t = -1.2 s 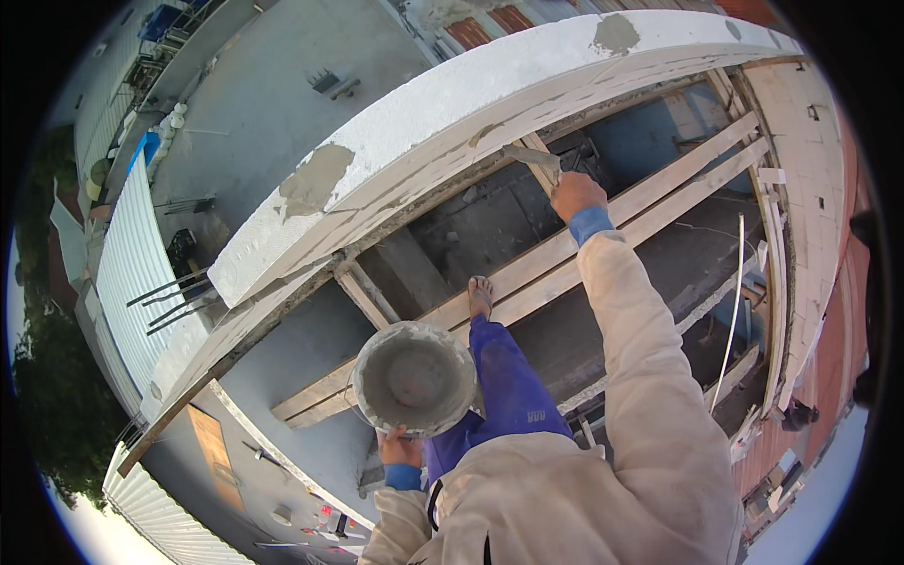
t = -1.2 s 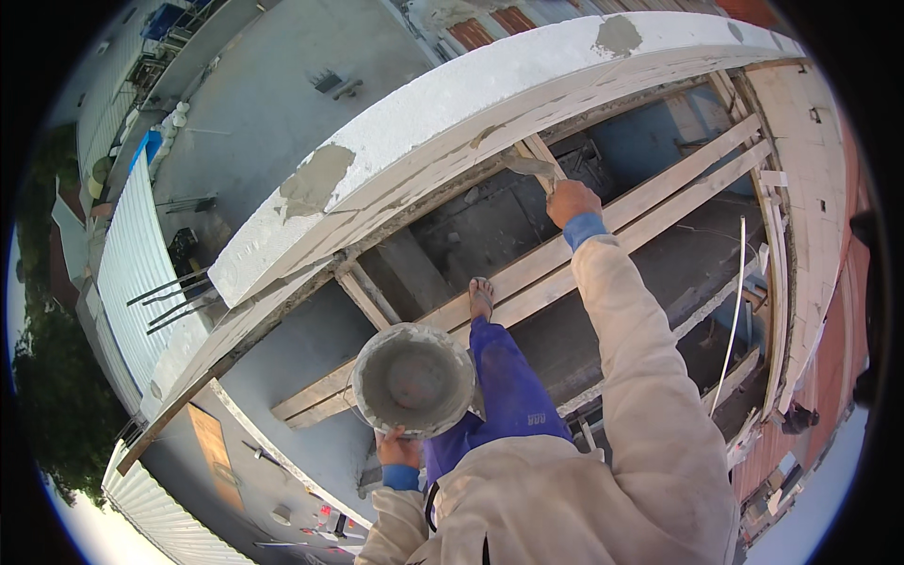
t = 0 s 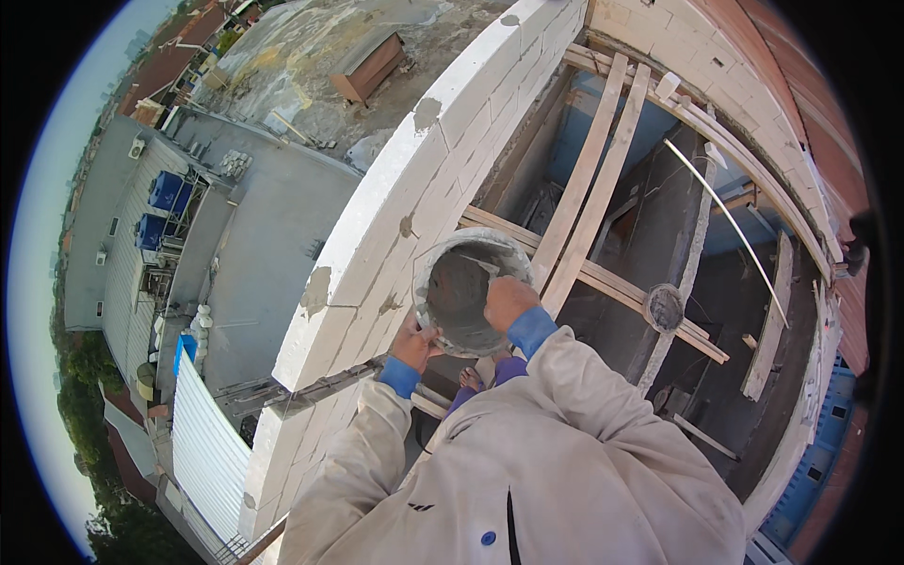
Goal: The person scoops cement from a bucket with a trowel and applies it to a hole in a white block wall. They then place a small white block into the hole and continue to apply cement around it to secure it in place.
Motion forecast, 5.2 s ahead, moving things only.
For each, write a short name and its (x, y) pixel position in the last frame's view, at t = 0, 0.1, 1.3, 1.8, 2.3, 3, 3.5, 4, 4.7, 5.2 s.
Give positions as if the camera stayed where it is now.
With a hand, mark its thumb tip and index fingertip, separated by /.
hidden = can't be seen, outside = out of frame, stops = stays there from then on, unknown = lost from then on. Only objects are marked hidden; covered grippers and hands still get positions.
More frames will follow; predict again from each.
cement-coated bucket: (470, 291) (479, 261) (403, 243) (430, 234) (438, 279) (400, 247) (385, 268) (408, 314) (411, 341) (438, 414)
wooden-handled trowel: (484, 268) (473, 266) (433, 233) (461, 261) (457, 352) (526, 328) (543, 323) (476, 347) (513, 272) (459, 195)
left hand: (435, 331)/(435, 309) (431, 301)/(433, 273) (352, 307)/(347, 272) (378, 316)/(346, 253) (378, 339)/(375, 300) (377, 330)/(358, 292) (356, 339)/(343, 298) (359, 352)/(353, 303) (394, 377)/(386, 370) (424, 455)/(417, 444)
right hand: (491, 305)/(499, 301) (482, 309)/(487, 298) (451, 273)/(453, 258) (455, 288)/(474, 281) (494, 376)/(470, 381) (540, 375)/(515, 368) (564, 388)/(565, 360) (511, 385)/(505, 359) (529, 309)/(533, 292) (464, 218)/(468, 213)

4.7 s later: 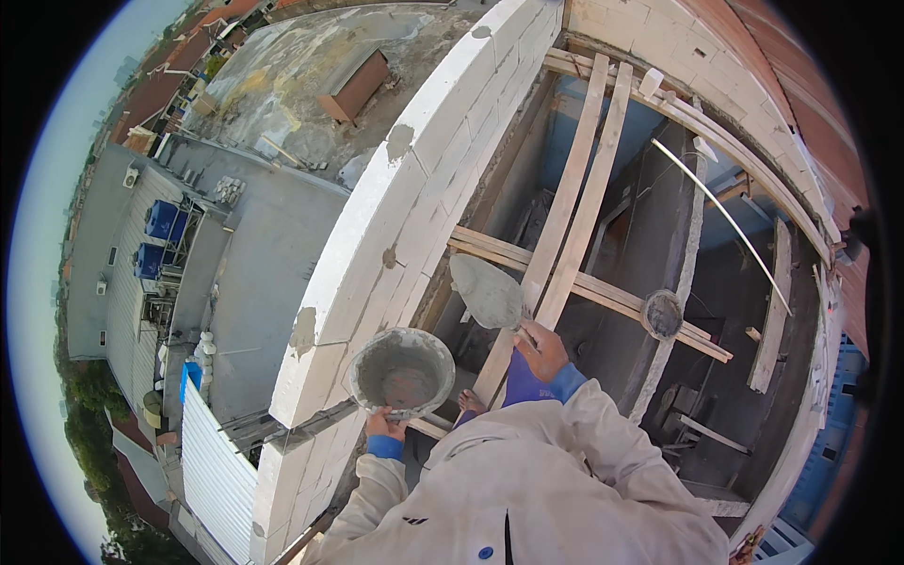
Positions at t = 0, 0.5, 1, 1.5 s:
cement-coated bucket: (403, 373) (434, 443) (441, 469) (444, 452)
wooden-handled trowel: (496, 302) (441, 221) (416, 235) (416, 205)
left hand: (387, 410)/(380, 403) (421, 485)/(414, 473) (438, 506)/(438, 502) (434, 494)/(431, 484)
right hand: (514, 340)/(519, 321) (447, 245)/(452, 238) (419, 253)/(424, 244) (409, 225)/(416, 218)

